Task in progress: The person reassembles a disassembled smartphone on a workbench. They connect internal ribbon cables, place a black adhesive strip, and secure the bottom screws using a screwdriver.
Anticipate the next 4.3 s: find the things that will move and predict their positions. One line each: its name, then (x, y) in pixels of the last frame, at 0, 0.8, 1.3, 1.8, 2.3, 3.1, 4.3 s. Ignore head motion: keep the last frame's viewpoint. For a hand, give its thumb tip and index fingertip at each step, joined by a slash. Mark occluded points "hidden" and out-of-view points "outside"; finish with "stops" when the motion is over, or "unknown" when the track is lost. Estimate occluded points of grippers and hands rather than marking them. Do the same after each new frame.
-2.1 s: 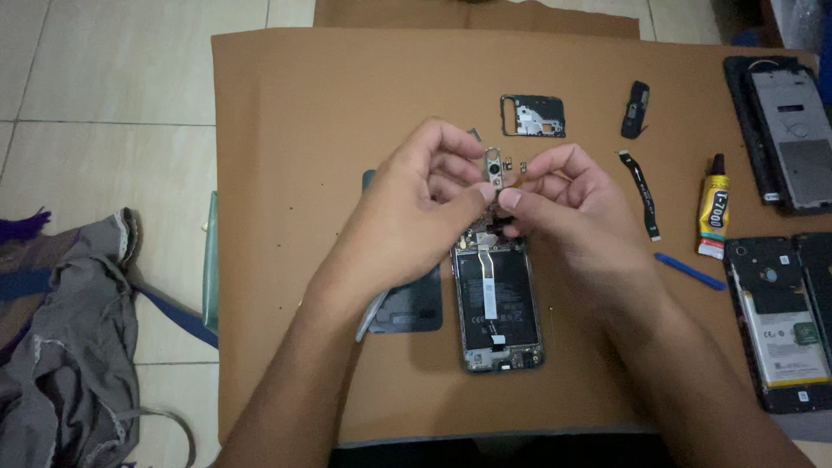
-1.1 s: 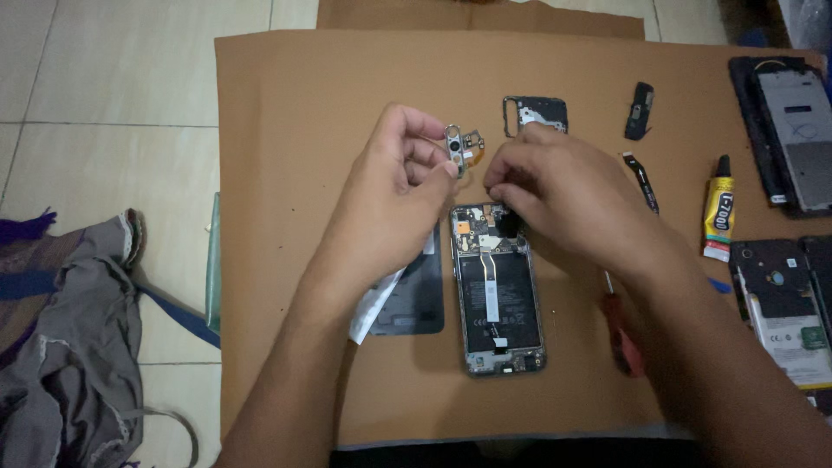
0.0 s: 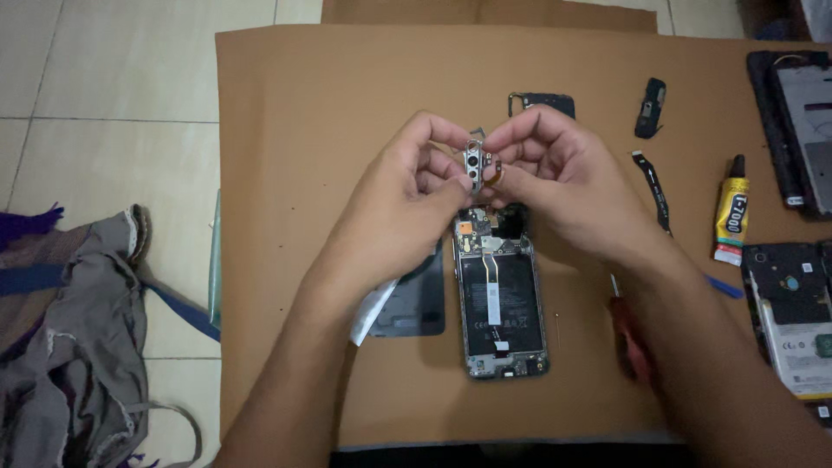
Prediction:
silver multi-lens camera module: (473, 165) (473, 167) (477, 175) (477, 181) (477, 177) (485, 192) (472, 222)
small camera with orange flex: (495, 173) (490, 180) (493, 188) (488, 199) hidden hidden hidden
left hand: (471, 181)/(475, 145) (464, 182)/(474, 149) (470, 191)/(478, 168) (470, 192)/(475, 168) (469, 188)/(470, 168) (474, 208)/(477, 172) (461, 222)/(453, 206)
right hand: (495, 171)/(489, 147) (495, 179)/(489, 146) (507, 189)/(486, 141) (499, 197)/(483, 134) (497, 207)/(493, 122) (500, 180)/(486, 163) (496, 217)/(497, 211)

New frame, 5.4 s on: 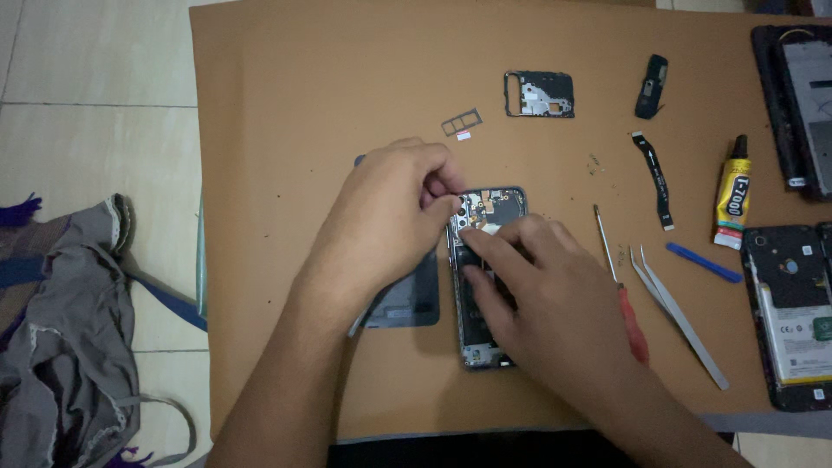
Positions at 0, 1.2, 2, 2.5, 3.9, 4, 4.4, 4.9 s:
left hand: (456, 201)/(457, 192) (453, 213)/(452, 196) (453, 216)/(447, 201) (456, 221)/(449, 211) (460, 223)/(457, 200) (460, 221)/(456, 204) (457, 219)/(455, 203) (424, 233)/(439, 212)
right hand: (472, 279)/(470, 238) (480, 263)/(471, 231) (480, 274)/(464, 242) (518, 240)/(512, 208) (501, 249)/(490, 220) (498, 251)/(489, 223) (507, 250)/(500, 212) (511, 263)/(491, 228)

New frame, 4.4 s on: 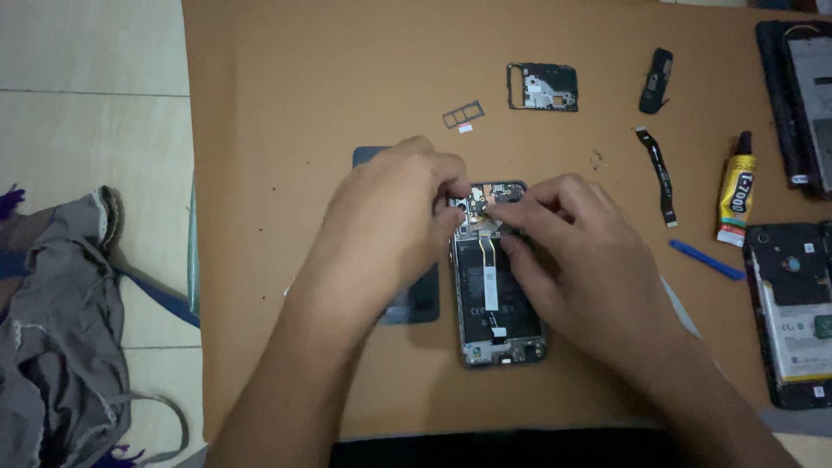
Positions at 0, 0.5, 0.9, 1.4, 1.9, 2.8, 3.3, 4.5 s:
left hand: (457, 216)/(456, 200) (424, 229)/(440, 208) (418, 274)/(443, 220) (414, 269)/(444, 227) (417, 275)/(446, 225) (422, 271)/(445, 219) (416, 273)/(448, 227) (423, 273)/(451, 226)
right hand: (508, 248)/(500, 210) (512, 261)/(491, 225) (498, 264)/(465, 217) (521, 227)/(494, 185) (510, 246)/(470, 205) (505, 247)/(475, 212) (501, 244)/(471, 211) (477, 217)/(473, 202)

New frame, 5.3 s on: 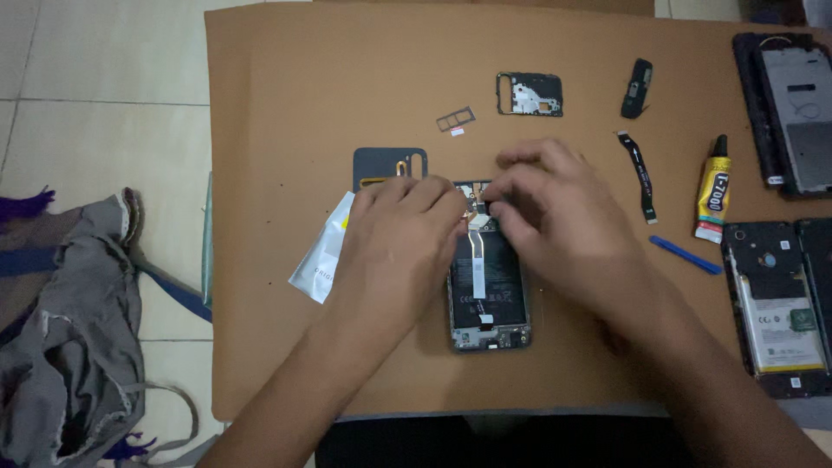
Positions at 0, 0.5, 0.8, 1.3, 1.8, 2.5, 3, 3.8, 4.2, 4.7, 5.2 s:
right hand: (498, 212)/(495, 199) (488, 214)/(481, 198) (503, 239)/(477, 207) (508, 238)/(479, 205) (487, 222)/(484, 199) (497, 217)/(499, 209) (488, 202)/(498, 191) (487, 204)/(499, 205) (481, 208)/(495, 202) (476, 208)/(494, 196) (477, 200)/(501, 192)

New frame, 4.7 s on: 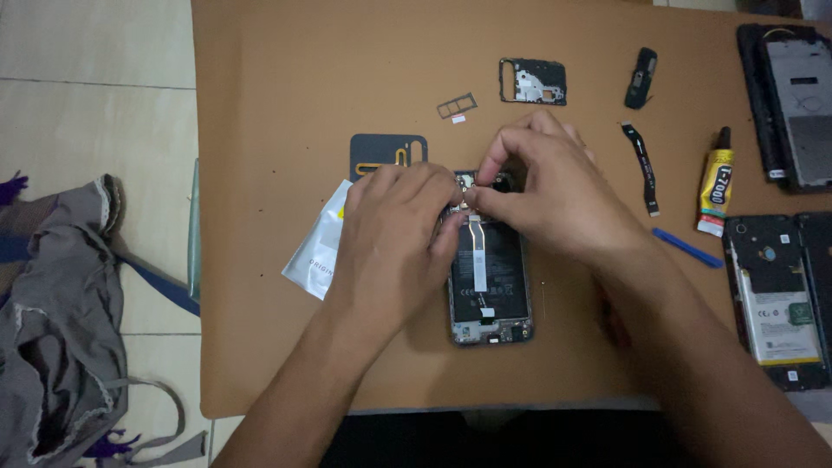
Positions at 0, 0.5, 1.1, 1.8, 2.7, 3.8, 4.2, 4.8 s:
left hand: (459, 217)/(457, 195) (455, 225)/(453, 203) (458, 220)/(461, 198) (441, 222)/(457, 196) (423, 215)/(456, 173) (476, 309)/(470, 243) (470, 286)/(467, 230) (479, 301)/(468, 228)
right hand: (473, 199)/(492, 187) (475, 191)/(500, 182) (472, 190)/(496, 180) (507, 225)/(474, 197) (507, 232)/(465, 199) (528, 317)/(525, 295) (546, 310)/(542, 282) (598, 261)/(594, 239)

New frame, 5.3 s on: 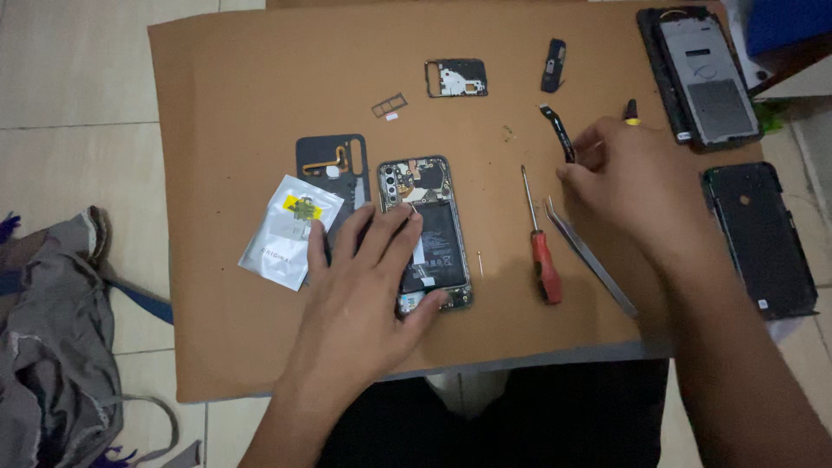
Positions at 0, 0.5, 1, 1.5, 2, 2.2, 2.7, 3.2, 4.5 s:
black ribbon cable: (566, 142) (567, 143) (565, 141) (556, 146) (492, 249) (482, 244) (433, 264) (428, 273) (448, 212)
left hand: (441, 302)/(412, 223) (445, 292)/(415, 216) (451, 265)/(445, 214) (422, 247)/(430, 220) (424, 283)/(428, 270) (430, 290)/(428, 280) (381, 276)/(377, 272) (384, 268)/(385, 230) (405, 306)/(376, 246)
right hand: (570, 172)/(589, 156) (572, 173)/(585, 154) (568, 176)/(577, 154) (545, 202)/(544, 193) (456, 270)/(448, 259) (456, 269)/(445, 262) (491, 267)/(493, 253) (482, 317)/(473, 297) (432, 292)/(441, 279)

